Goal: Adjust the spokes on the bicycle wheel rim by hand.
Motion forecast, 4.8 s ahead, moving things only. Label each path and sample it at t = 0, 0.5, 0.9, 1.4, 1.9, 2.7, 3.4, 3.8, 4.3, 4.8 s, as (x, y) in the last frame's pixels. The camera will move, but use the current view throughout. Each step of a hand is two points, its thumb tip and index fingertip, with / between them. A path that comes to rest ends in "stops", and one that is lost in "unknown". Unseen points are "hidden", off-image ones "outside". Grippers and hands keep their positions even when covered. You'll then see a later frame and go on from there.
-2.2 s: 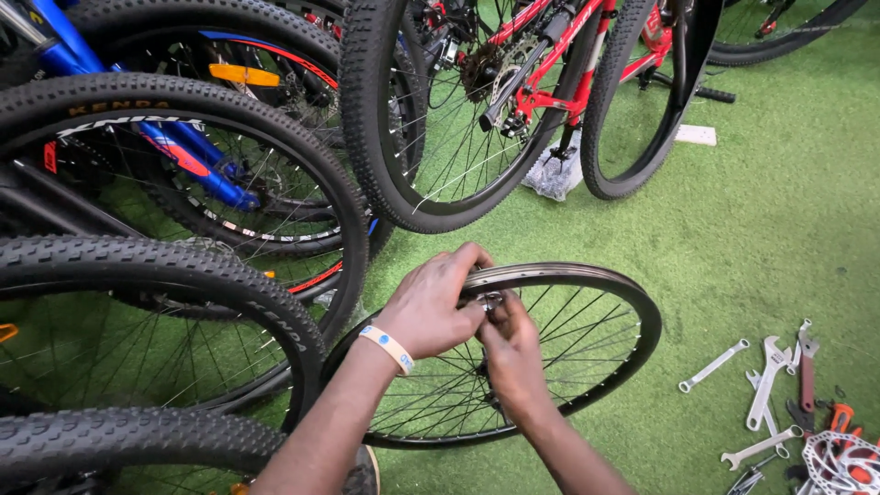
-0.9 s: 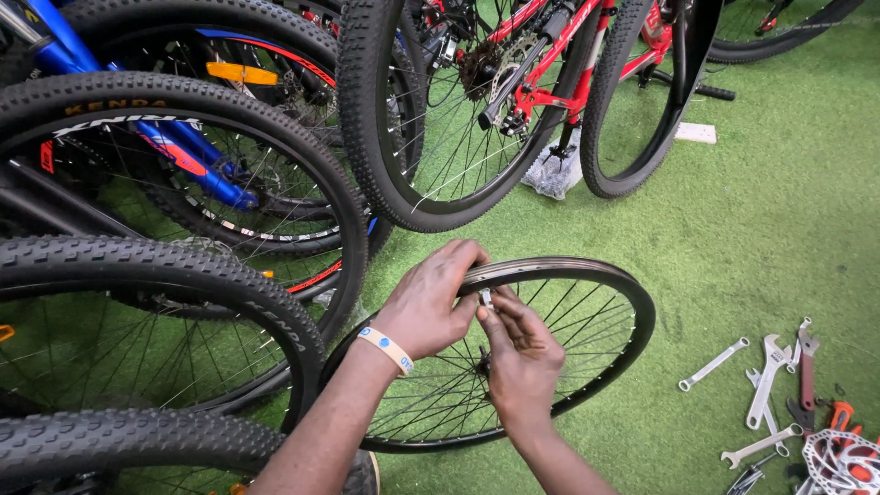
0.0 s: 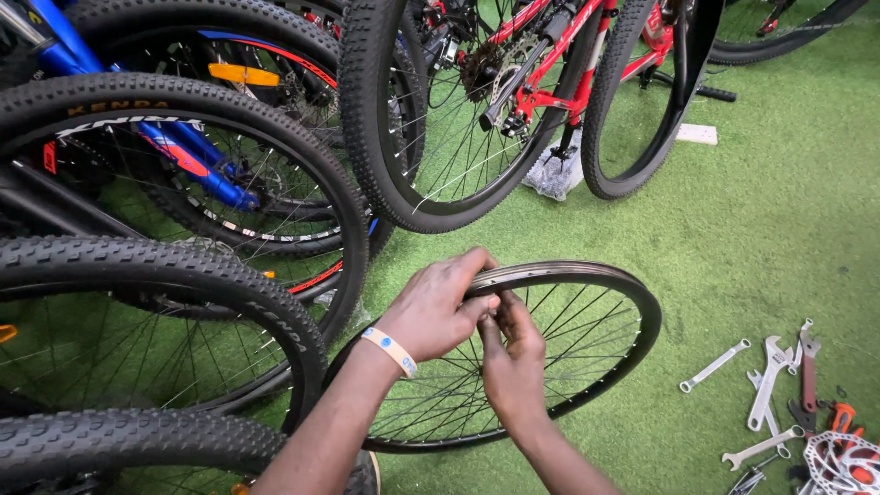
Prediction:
black spoked wheel without tire: (490, 359) (494, 360) (494, 359) (485, 339) (491, 340) (492, 330) (492, 338) (497, 333) (497, 334) (490, 329)
small round silver spoke wrench: (492, 308) (494, 303) (495, 304) (482, 269) (486, 269) (490, 271) (489, 268) (496, 271) (497, 263) (485, 263)
left hand: (489, 300)/(492, 278) (489, 308)/(500, 275) (495, 297)/(485, 279) (486, 245)/(482, 241) (487, 242)/(504, 238) (485, 249)/(492, 243) (487, 235)/(494, 242) (499, 234)/(499, 244) (502, 233)/(508, 241) (483, 231)/(487, 244)
right hand: (480, 316)/(482, 288) (501, 302)/(510, 288) (504, 300)/(480, 313) (484, 274)/(468, 256) (495, 258)/(474, 268) (463, 266)/(479, 245) (470, 270)/(471, 250) (474, 274)/(494, 248) (505, 258)/(498, 243) (462, 272)/(475, 248)

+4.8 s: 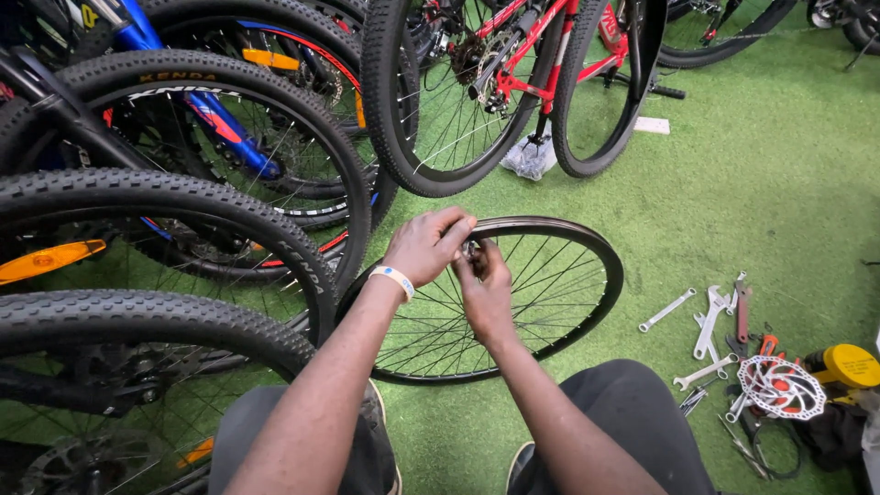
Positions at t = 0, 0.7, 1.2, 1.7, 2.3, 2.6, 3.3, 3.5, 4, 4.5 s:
right hand: (452, 257)/(463, 238) (485, 248)/(478, 238) (471, 246)/(467, 237) (482, 247)/(468, 241) (449, 260)/(459, 239) (464, 257)/(476, 234) (465, 265)/(462, 267) (478, 272)/(470, 270) (498, 247)/(495, 242) (499, 241)/(487, 236)

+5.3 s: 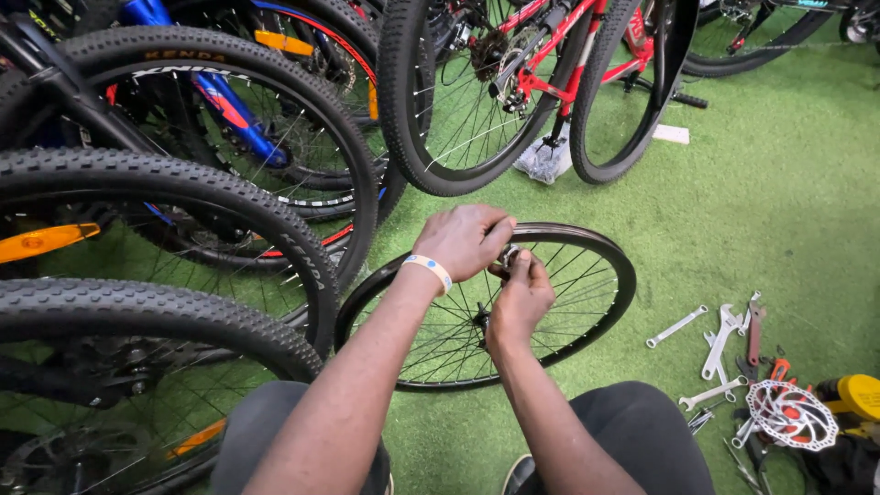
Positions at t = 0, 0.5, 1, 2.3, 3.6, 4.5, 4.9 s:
small round silver spoke wrench: (510, 257) (495, 250) (482, 257) (491, 255) (488, 253) (479, 252) (465, 247)
left hand: (507, 223)/(500, 244) (494, 221)/(484, 245) (475, 227)/(466, 254) (494, 224)/(497, 226) (490, 225)/(493, 216) (478, 221)/(483, 217) (464, 219)/(467, 227)
right hand: (524, 252)/(510, 248) (483, 255)/(496, 238) (464, 262)/(486, 244) (498, 250)/(493, 247) (497, 250)/(496, 247) (491, 240)/(477, 247) (454, 250)/(471, 236)

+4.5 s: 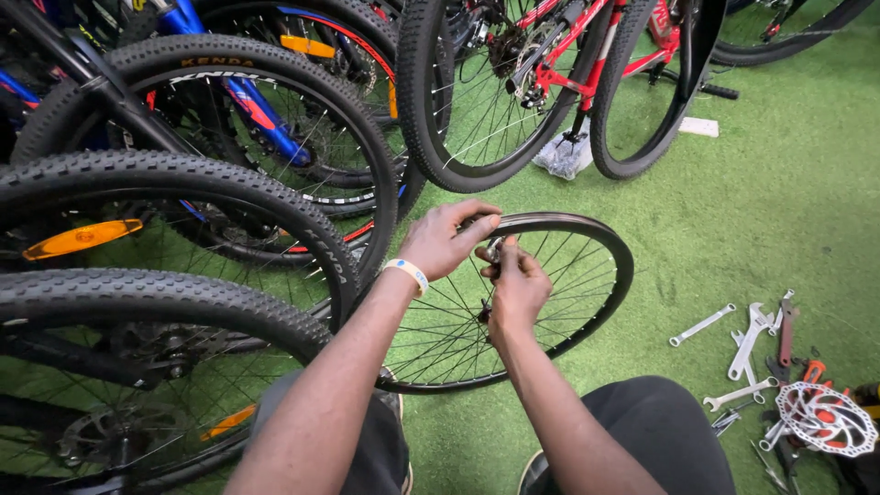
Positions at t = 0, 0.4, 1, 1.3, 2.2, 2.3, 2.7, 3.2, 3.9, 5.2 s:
left hand: (495, 218)/(501, 214) (481, 216)/(484, 224) (494, 219)/(502, 215) (493, 218)/(498, 219) (492, 220)/(501, 213) (490, 217)/(503, 213) (492, 220)/(496, 215) (493, 219)/(497, 218) (496, 219)/(500, 213) (512, 225)/(513, 220)
right hand: (509, 237)/(494, 244) (471, 247)/(488, 233) (512, 238)/(486, 247) (481, 248)/(499, 237) (500, 237)/(480, 241) (480, 242)/(473, 246) (484, 246)/(495, 232) (506, 235)/(481, 240) (498, 252)/(490, 242) (519, 250)/(506, 236)

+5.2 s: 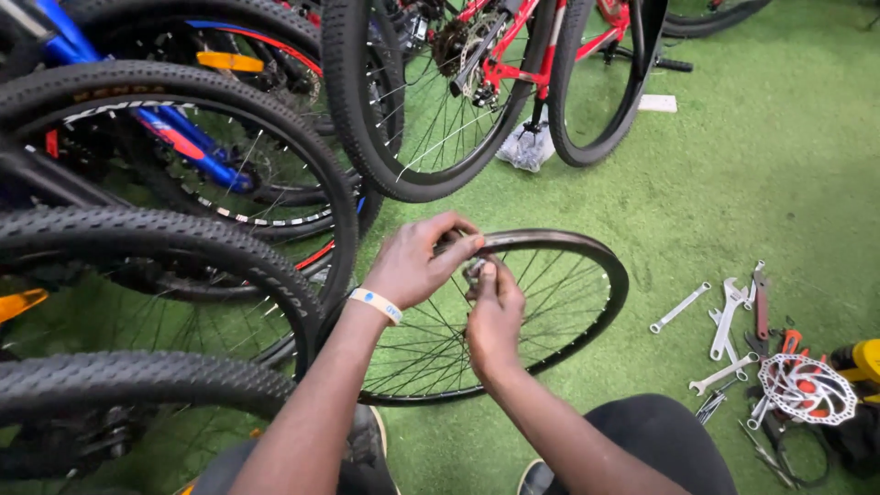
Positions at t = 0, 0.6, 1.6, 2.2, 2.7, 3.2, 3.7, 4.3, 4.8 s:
black spoked wheel without tire: (472, 319) (466, 326) (457, 339) stops
left hand: (476, 242)/(478, 235) (474, 251)/(481, 249) (464, 259)/(471, 259) (464, 253)/(471, 257) (465, 254)/(468, 256) (461, 249)/(470, 254) (467, 251)/(469, 259) (465, 253)/(472, 255) (471, 257)/(468, 252)
right hand: (488, 264)/(474, 249) (489, 272)/(480, 260) (467, 290)/(462, 275) (472, 289)/(475, 270) (460, 296)/(470, 282) (449, 299)/(481, 265) (469, 284)/(469, 268) (461, 288)/(469, 266) (476, 279)/(461, 278)

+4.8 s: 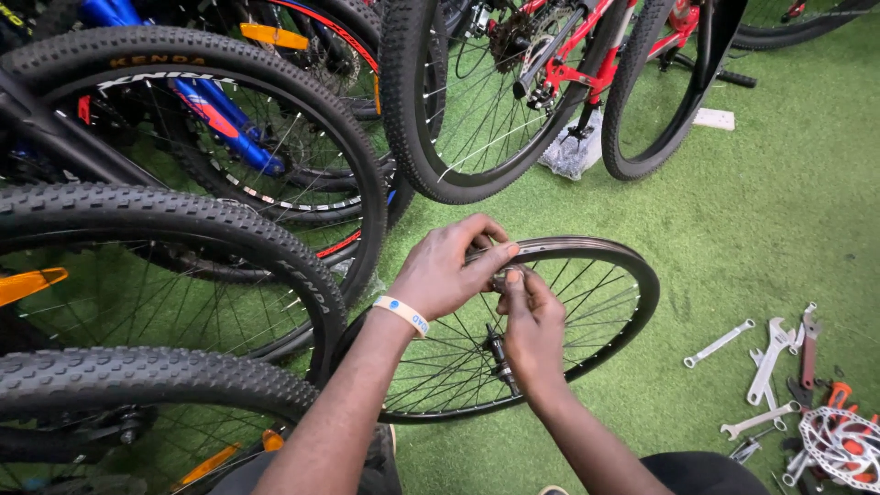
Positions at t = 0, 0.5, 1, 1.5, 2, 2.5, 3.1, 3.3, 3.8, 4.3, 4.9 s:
left hand: (513, 250)/(507, 244) (509, 246)/(523, 240) (512, 246)/(506, 245) (509, 242)/(515, 241) (509, 243)/(505, 243) (512, 246)/(526, 241) (514, 247)/(504, 238) (511, 247)/(506, 239) (509, 246)/(510, 245) (514, 244)/(506, 239) (506, 244)/(510, 250)
right hand: (512, 273)/(495, 271) (512, 268)/(486, 277) (500, 274)/(502, 259) (517, 265)/(488, 279) (512, 268)/(505, 257) (516, 269)/(501, 261) (516, 269)/(507, 260) (512, 267)/(510, 255) (486, 276)/(492, 262) (516, 273)/(499, 268) (498, 268)/(500, 259)

